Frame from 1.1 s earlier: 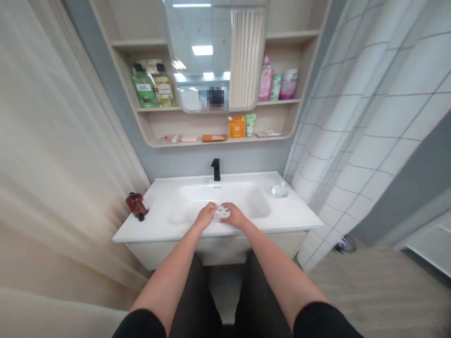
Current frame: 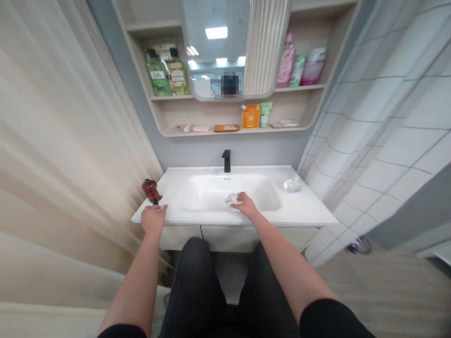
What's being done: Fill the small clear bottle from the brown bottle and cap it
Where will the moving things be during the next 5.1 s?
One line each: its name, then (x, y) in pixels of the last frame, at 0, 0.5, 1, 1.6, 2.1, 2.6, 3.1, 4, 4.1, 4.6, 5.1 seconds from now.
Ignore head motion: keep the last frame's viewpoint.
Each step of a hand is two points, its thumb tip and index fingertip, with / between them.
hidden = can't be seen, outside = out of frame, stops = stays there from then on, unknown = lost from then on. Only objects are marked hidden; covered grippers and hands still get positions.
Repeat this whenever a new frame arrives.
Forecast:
brown bottle: (151, 191) (151, 189) (168, 179) (216, 193) (219, 195) (218, 195) (213, 193) stops
left hand: (166, 205)/(161, 208) (159, 190)/(139, 188) (175, 182)/(160, 174) (221, 200)/(214, 185) (220, 199)/(220, 188) (217, 198)/(222, 189) stops

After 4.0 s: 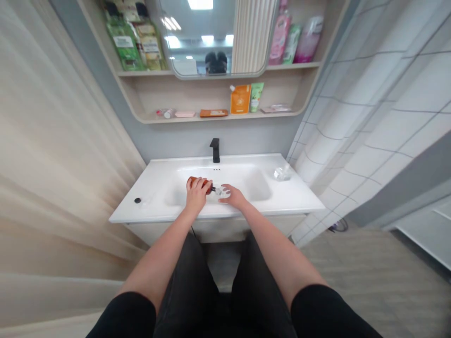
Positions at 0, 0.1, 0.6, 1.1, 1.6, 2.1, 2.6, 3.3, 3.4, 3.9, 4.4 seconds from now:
brown bottle: (201, 184) (201, 184) (201, 184) (201, 183) (203, 182) (204, 179) (205, 178) (206, 176) (206, 177) (207, 175) (209, 173)
left hand: (205, 190)/(213, 182) (205, 191)/(213, 182) (204, 191)/(213, 182) (205, 190)/(214, 181) (207, 188)/(215, 180) (208, 186)/(216, 179) (209, 185)/(218, 178) (209, 184)/(218, 178) (209, 184)/(219, 178) stops

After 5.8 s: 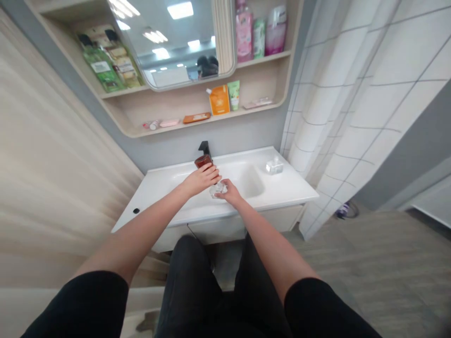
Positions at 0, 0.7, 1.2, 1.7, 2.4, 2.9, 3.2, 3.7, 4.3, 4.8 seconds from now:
brown bottle: (205, 165) (178, 181) (139, 189) stops
white pump cap: hidden hidden hidden hidden (183, 187) (206, 182) (212, 186) stops
left hand: (211, 181)/(221, 180) (184, 181)/(173, 172) (145, 188)/(134, 188) (144, 209)/(141, 206) (186, 187)/(188, 183) (207, 183)/(209, 180) (215, 187)/(213, 181) stops

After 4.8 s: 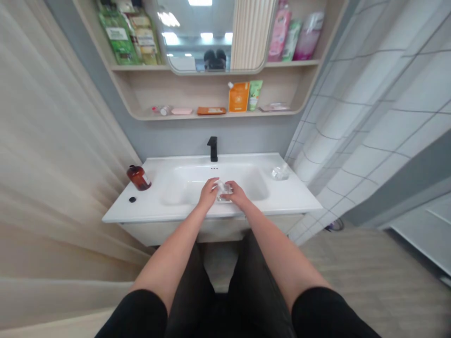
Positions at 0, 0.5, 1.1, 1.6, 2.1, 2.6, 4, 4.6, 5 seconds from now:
brown bottle: (139, 177) (139, 177) (139, 177) (139, 177) (139, 177) (139, 177) hidden (215, 188) (221, 186)
small clear bottle: (224, 192) (224, 192) (224, 192) (225, 191) (228, 189) (291, 181) (287, 181) stops
white pump cap: (218, 185) (219, 184) (219, 184) (218, 184) (225, 183) (295, 176) stops
left hand: (219, 186)/(220, 180) (220, 186)/(215, 175) (222, 188)/(218, 177) (222, 186)/(217, 175) (203, 197)/(201, 199) (202, 197)/(199, 201) unknown
right hand: (221, 196)/(225, 186) (220, 196)/(225, 186) (220, 197)/(225, 186) (221, 196)/(226, 186) (224, 192)/(233, 183) (283, 183)/(300, 182) (222, 200)/(226, 198) (212, 198)/(216, 180) (213, 194)/(219, 183)

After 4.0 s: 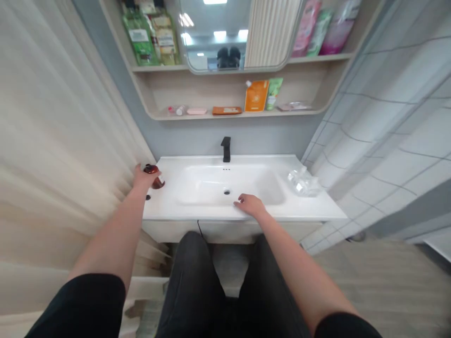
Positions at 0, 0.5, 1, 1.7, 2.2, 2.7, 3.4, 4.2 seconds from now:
brown bottle: hidden (227, 191) (233, 189) (230, 190) (227, 192) (226, 192) (227, 192) (236, 184)
black screw cap: (148, 197) (148, 197) (149, 195) (210, 185) (218, 188) (219, 188) (220, 190) (235, 177)
right hand: (235, 203)/(238, 201) (225, 201)/(229, 182) (226, 196)/(232, 185) (226, 200)/(232, 188) (225, 202)/(230, 189) (225, 203)/(230, 189) (225, 202)/(229, 189) (228, 191)/(239, 180)

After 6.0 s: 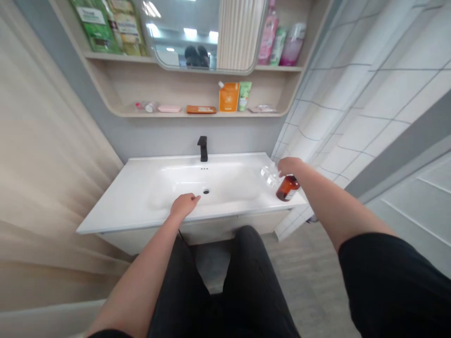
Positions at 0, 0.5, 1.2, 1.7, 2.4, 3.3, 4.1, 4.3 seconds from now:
small clear bottle: (274, 178) (256, 169) (200, 189) (207, 189) (203, 195) stops
white pump cap: hidden (262, 157) (206, 177) (207, 184) (203, 189) stops
left hand: (199, 196)/(196, 202) (201, 197)/(198, 193) (205, 199)/(198, 186) (200, 192)/(199, 183) (208, 194)/(203, 188) stops
right hand: (267, 165)/(276, 165) (259, 157)/(262, 152) (204, 192)/(204, 170) (203, 198)/(206, 187) (200, 204)/(204, 193) stops

